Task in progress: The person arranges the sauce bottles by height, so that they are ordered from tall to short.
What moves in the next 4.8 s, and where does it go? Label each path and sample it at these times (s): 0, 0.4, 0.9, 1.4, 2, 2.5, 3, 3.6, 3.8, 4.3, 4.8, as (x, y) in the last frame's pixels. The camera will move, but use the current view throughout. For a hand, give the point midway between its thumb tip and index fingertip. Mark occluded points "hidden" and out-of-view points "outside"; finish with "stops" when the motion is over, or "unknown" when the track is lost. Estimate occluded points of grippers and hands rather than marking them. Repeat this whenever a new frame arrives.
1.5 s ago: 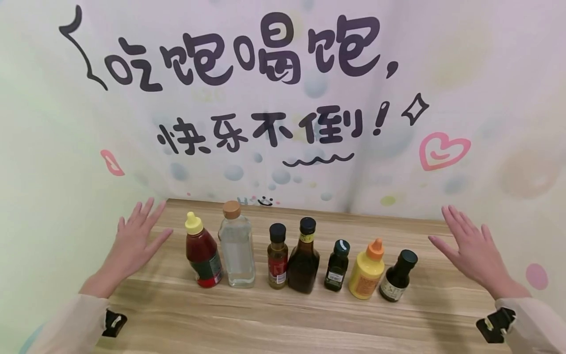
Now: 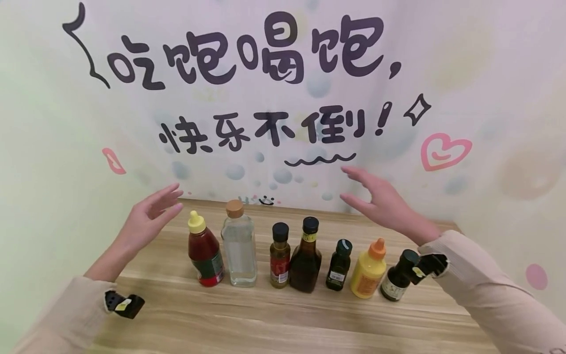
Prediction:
left hand: (180, 193) (189, 198) (198, 207) (204, 217) (206, 230) stops
right hand: (341, 182) (310, 178) (272, 185) (236, 197) (228, 209) (229, 213) (228, 212) (227, 212) (226, 212) (226, 211) (223, 199)

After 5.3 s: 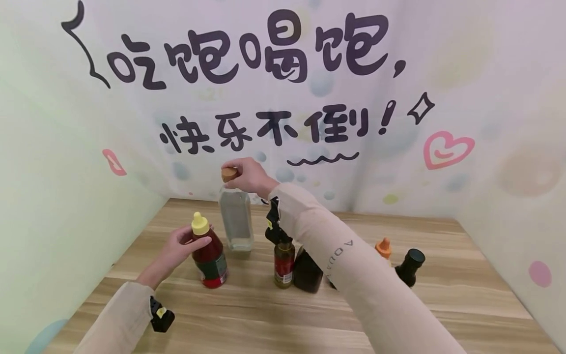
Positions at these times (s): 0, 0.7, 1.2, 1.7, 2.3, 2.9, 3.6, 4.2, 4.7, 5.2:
right hand: (222, 178) (217, 181) (216, 179) (217, 178) (226, 167) (250, 154) (285, 178) (310, 206) (308, 226) (308, 228)

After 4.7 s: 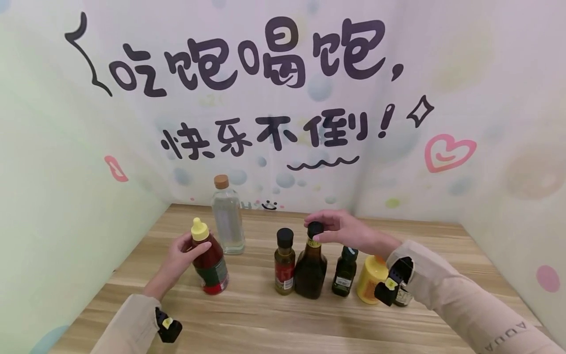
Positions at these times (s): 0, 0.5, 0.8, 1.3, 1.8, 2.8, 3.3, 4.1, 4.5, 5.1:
red squeeze bottle with yellow cap: (209, 262) (209, 262) (209, 262) (209, 262) (209, 262) (203, 260) (215, 263) (240, 250) (251, 241) (260, 235)
left hand: (209, 237) (211, 239) (210, 238) (209, 238) (209, 240) (203, 235) (218, 238) (247, 228) (256, 219) (264, 213)

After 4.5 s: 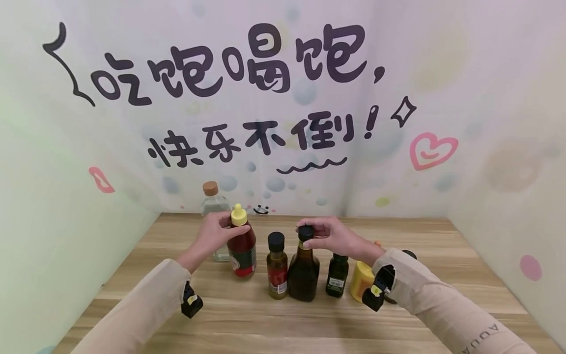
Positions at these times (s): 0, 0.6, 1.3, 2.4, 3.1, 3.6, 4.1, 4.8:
red squeeze bottle with yellow cap: (241, 246) (251, 240) (252, 235) (252, 232) (251, 226) stops
left hand: (246, 223) (255, 217) (255, 211) (252, 207) (248, 208) (241, 213) (260, 222) (285, 241)

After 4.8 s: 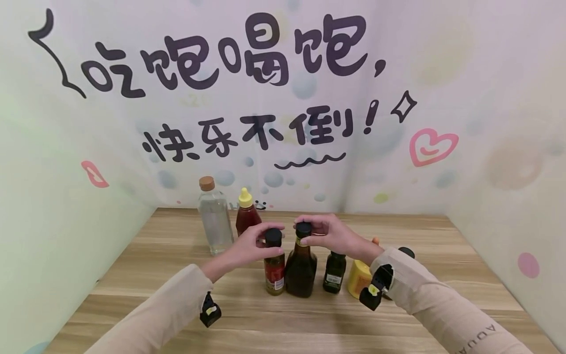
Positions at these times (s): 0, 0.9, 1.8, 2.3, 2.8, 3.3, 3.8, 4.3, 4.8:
wide dark brown sauce bottle: (301, 267) (301, 267) (301, 267) (300, 267) (301, 252) (292, 233) (285, 232) (279, 225) (279, 225)
right hand: (296, 232) (296, 232) (296, 233) (296, 232) (293, 217) (284, 201) (275, 198) (270, 193) (271, 193)

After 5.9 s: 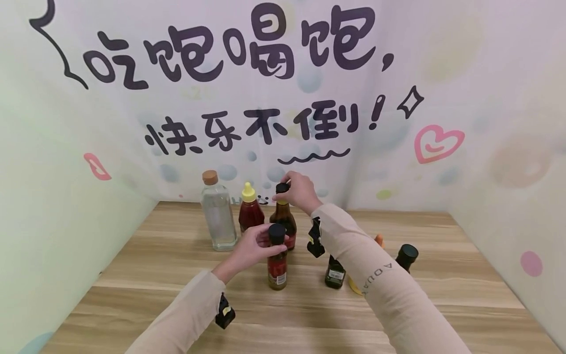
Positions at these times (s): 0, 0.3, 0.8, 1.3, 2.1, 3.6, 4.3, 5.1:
slim red-label bottle with black cap: (277, 261) (277, 261) (277, 261) (277, 261) (277, 261) (277, 261) (280, 263) (301, 241)
left hand: (284, 239) (284, 238) (284, 238) (284, 238) (283, 238) (284, 239) (287, 237) (309, 216)
right hand: (277, 191) (277, 192) (290, 185) (310, 190) (357, 225) (367, 248) stops

